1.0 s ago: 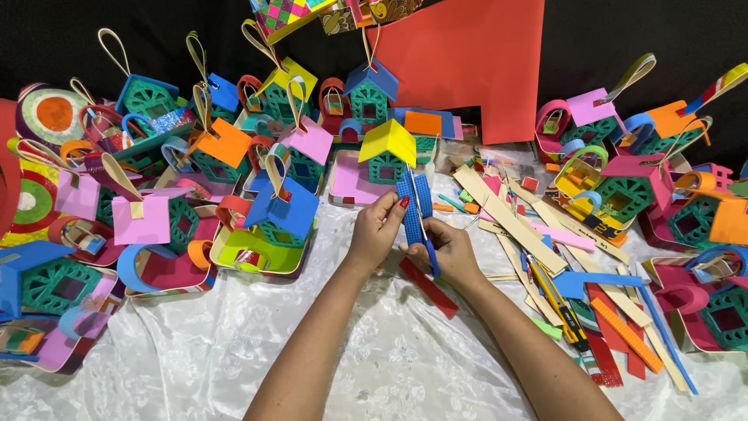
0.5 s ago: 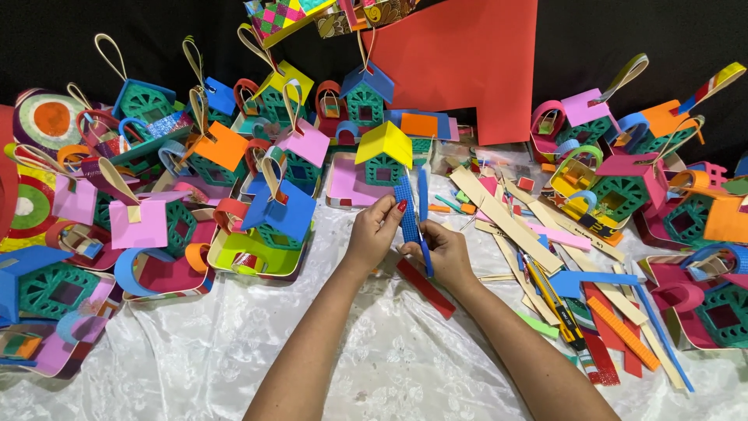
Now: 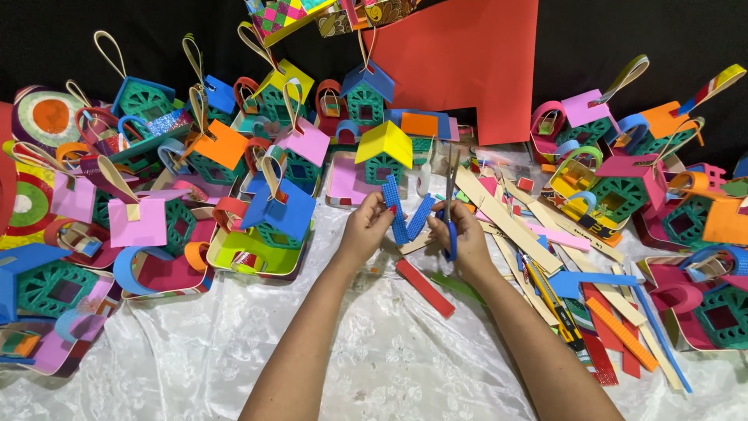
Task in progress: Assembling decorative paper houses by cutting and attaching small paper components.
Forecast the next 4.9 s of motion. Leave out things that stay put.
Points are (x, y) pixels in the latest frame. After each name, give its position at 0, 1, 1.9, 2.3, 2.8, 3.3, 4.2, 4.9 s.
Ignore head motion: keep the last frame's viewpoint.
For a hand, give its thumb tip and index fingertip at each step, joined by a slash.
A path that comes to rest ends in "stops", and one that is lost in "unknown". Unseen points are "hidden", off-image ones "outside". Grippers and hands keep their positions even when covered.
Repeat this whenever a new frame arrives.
blue-handled scissors: (450, 210) (451, 228) (449, 231) (451, 224) (448, 222) (472, 207) (478, 210) (482, 208)
blue textured paper strip: (394, 208) (392, 206) (405, 208) (406, 197) (405, 196) (397, 199) (399, 209) (411, 213)
left hand: (397, 210)/(397, 206) (396, 217)/(396, 191) (406, 224)/(409, 195) (398, 209)/(395, 185) (396, 207)/(394, 187) (383, 210)/(386, 201) (388, 218)/(381, 201) (391, 214)/(388, 189)
right hand: (425, 220)/(429, 211) (430, 244)/(439, 223) (429, 247)/(439, 235) (431, 237)/(437, 228) (427, 236)/(437, 229) (446, 215)/(460, 209) (479, 229)/(493, 208) (434, 231)/(428, 222)

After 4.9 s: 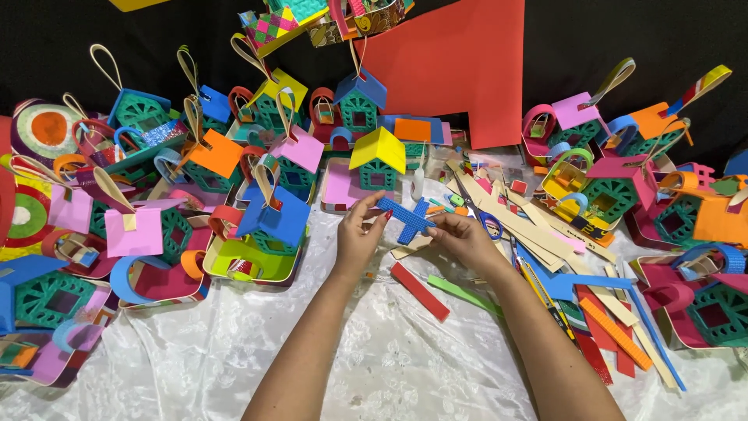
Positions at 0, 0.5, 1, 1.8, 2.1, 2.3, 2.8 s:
blue textured paper strip: (406, 215) (398, 215) (402, 219) (393, 205) (383, 204) stops
left hand: (386, 216)/(382, 192) (412, 234)/(405, 202) (410, 229)/(411, 208) (389, 224)/(391, 203) (380, 217)/(380, 195) stops
right hand: (429, 233)/(423, 225) (415, 234)/(413, 220) (409, 240)/(413, 221) (416, 236)/(423, 214) (416, 247)/(399, 231) (422, 239)/(410, 227) (438, 234)/(422, 220)

